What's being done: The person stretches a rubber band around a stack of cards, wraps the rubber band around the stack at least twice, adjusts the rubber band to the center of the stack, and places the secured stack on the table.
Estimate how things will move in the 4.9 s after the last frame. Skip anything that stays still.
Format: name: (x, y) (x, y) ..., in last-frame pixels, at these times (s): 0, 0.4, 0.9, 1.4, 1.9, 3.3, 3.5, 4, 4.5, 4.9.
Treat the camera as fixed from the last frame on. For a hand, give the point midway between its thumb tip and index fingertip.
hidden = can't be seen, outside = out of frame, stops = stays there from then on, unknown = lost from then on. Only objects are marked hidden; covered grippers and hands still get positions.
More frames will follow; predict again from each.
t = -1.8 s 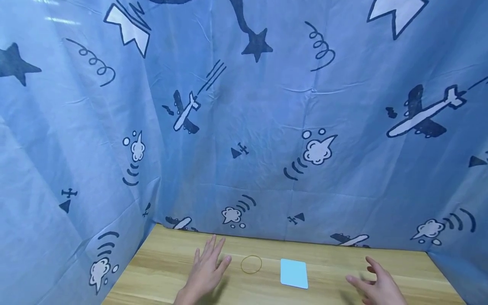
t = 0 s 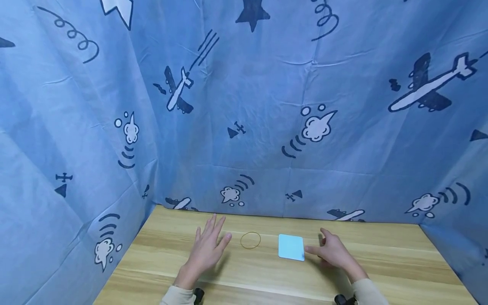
right hand: (322, 237) (315, 239) (309, 242) (305, 244) (301, 244) (301, 247) (302, 246) (306, 241) stops

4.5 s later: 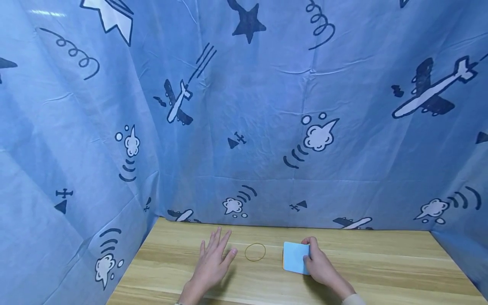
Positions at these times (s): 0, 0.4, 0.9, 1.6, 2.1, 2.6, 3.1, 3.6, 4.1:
stack of light blue cards: (297, 258) (295, 257) (297, 257) (298, 257) (298, 259) (299, 263) (297, 269) stops

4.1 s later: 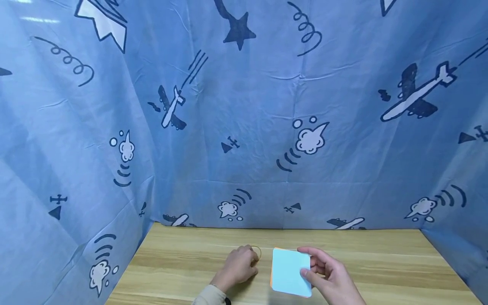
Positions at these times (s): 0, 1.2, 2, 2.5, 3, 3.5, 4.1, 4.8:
yellow rubber band: (254, 253) (258, 253) (263, 255) (266, 253) (267, 253) (267, 248) (272, 252) (274, 257)
left hand: (263, 268) (264, 251) (273, 250) (275, 250) (279, 249) (279, 243) (283, 248) (288, 254)

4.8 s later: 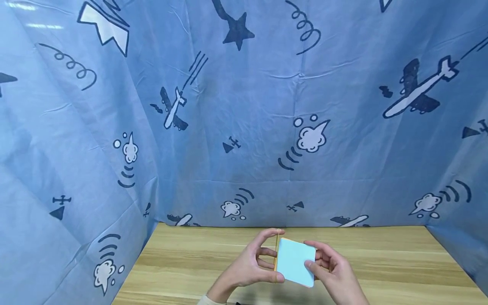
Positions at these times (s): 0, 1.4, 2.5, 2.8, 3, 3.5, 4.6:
stack of light blue cards: (296, 262) (284, 268) (285, 268) (284, 267) (284, 266) (285, 260) (291, 237)
yellow rubber band: (277, 256) (283, 261) (285, 265) (287, 267) (288, 266) (284, 258) (289, 242)
left hand: (291, 253) (297, 256) (297, 265) (301, 272) (301, 276) (297, 276) (281, 255)
right hand: (312, 251) (299, 256) (300, 256) (300, 254) (300, 254) (301, 250) (311, 234)

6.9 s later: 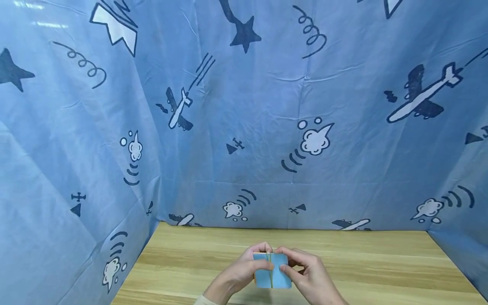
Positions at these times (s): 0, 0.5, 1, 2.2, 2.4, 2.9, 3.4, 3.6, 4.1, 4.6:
stack of light blue cards: (272, 270) (276, 257) (280, 249) (278, 251) (279, 254) (277, 257) (271, 267) (273, 267) (278, 257) (278, 254)
yellow rubber band: (271, 269) (276, 256) (280, 249) (280, 252) (281, 254) (279, 257) (273, 267) (274, 267) (281, 257) (281, 254)
left hand: (279, 262) (282, 260) (285, 265) (288, 271) (290, 273) (285, 265) (279, 248) (283, 249) (284, 257) (291, 273)
right hand: (284, 257) (293, 247) (298, 241) (297, 243) (297, 243) (295, 248) (287, 254) (288, 255) (295, 246) (296, 244)

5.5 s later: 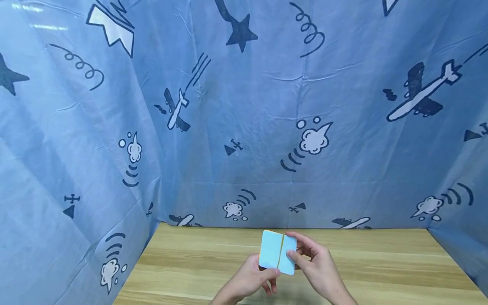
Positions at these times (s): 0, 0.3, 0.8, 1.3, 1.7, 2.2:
stack of light blue cards: (278, 252) (276, 257) (273, 265) (279, 258) (283, 256) (285, 260)
yellow rubber band: (281, 252) (279, 255) (274, 265) (280, 258) (284, 256) (286, 260)
left hand: (290, 273) (289, 261) (282, 247) (279, 242) (277, 250) (280, 255)
right hand: (294, 242) (292, 246) (287, 252) (295, 246) (299, 245) (305, 252)

